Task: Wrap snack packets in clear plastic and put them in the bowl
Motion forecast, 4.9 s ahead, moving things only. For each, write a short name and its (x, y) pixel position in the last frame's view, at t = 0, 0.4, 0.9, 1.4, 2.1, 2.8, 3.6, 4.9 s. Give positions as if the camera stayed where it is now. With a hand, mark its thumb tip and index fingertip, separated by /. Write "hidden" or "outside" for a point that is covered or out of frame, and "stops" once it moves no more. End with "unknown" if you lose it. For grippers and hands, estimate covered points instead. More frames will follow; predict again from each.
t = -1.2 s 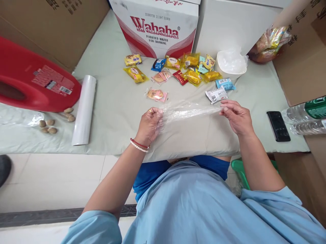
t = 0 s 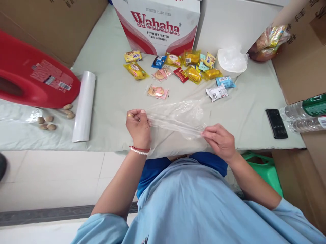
clear plastic wrap sheet: (177, 123) (182, 128) (188, 119) (179, 114) (184, 117) (181, 124) stops
left hand: (144, 111)/(141, 114) (159, 127)/(161, 113) (172, 108)/(169, 111) (154, 103)/(147, 99) (164, 113)/(164, 104) (161, 120)/(162, 108) (164, 111)/(167, 109) (165, 112)/(161, 100)
right hand: (205, 135)/(199, 136) (203, 137)/(196, 138) (212, 129)/(207, 126) (199, 108)/(201, 102) (207, 130)/(201, 130) (212, 111)/(204, 111) (159, 143)/(154, 138) (164, 76)/(162, 73)

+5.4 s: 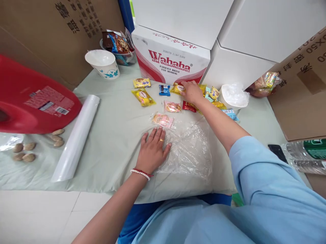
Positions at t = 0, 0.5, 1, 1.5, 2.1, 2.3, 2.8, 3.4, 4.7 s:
yellow snack packet: (178, 89) (187, 107) (186, 143) (177, 145) (180, 146) stops
red and white snack packet: (189, 106) (189, 106) (189, 106) (189, 106) (191, 102) (192, 120) (181, 145) (182, 145) (183, 140)
left hand: (170, 144)/(167, 130) (170, 144)/(167, 130) (168, 142)/(166, 131) (167, 142)/(166, 130) (167, 142)/(166, 130) (167, 142)/(166, 130) (166, 143)/(167, 131) (166, 143)/(166, 131) (161, 171)/(166, 155)
right hand: (183, 94)/(182, 87) (185, 103)/(183, 104) (186, 150)/(180, 140) (179, 157)/(173, 144) (191, 104)/(189, 104) (193, 122)/(189, 121) (185, 153)/(180, 141) (186, 140)/(182, 138) (202, 183)/(199, 168)

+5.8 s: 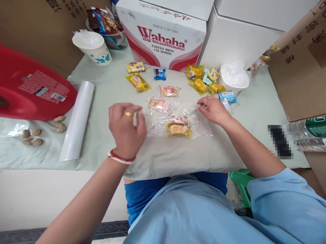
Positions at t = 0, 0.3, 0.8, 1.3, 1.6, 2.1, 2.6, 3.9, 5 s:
clear plastic wrap sheet: (179, 122) (185, 123) (187, 126) (184, 127) (181, 121) (187, 125) (188, 129) (185, 130) (186, 128)
yellow snack packet: (179, 129) (179, 129) (182, 131) (179, 130) (177, 129) (182, 131) (182, 131) (183, 133) (185, 134)
red and white snack packet: (179, 120) (179, 120) (180, 121) (178, 120) (176, 126) (181, 123) (180, 122) (183, 129) (186, 132)
left hand: (145, 113)/(149, 110) (170, 119)/(170, 113) (172, 127)/(174, 127) (169, 133)/(174, 132) (171, 133)/(176, 131) (173, 121)/(174, 124) (177, 123)/(178, 126) (175, 121)/(176, 122) (181, 131)/(184, 130)
right hand: (197, 108)/(195, 106) (184, 104)/(181, 104) (180, 118)/(179, 118) (180, 119)/(178, 120) (180, 133)/(180, 133) (177, 108)/(177, 102) (181, 122)/(175, 117) (180, 123)/(181, 124) (182, 110)/(182, 110)

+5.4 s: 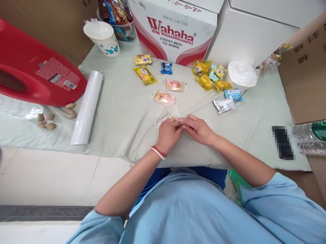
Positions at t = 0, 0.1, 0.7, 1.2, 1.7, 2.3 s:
clear plastic wrap sheet: (179, 121) (177, 120) (171, 122) (180, 123) (187, 125) (175, 124)
left hand: (181, 126)/(184, 129) (178, 125)/(181, 128) (163, 120)/(160, 116) (186, 130)/(186, 122) (182, 132)/(186, 122) (172, 125)/(172, 117)
right hand: (184, 126)/(176, 122) (183, 129)/(175, 124) (180, 131)/(173, 130) (186, 142)/(182, 141) (199, 126)/(201, 125) (181, 117)/(178, 120)

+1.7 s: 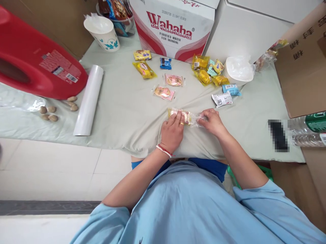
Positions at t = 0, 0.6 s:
clear plastic wrap sheet: (185, 118) (174, 117)
red and white snack packet: (183, 117) (176, 118)
left hand: (181, 124)/(185, 115) (171, 118)/(171, 110)
right hand: (197, 119)/(199, 118) (179, 110)/(177, 113)

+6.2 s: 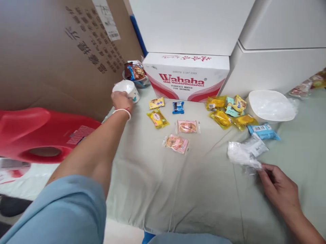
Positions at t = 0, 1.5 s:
crumpled clear plastic: (244, 156) (248, 147)
crumpled clear plastic: (274, 105) (281, 96)
right hand: (260, 169)/(258, 167) (286, 101)/(293, 90)

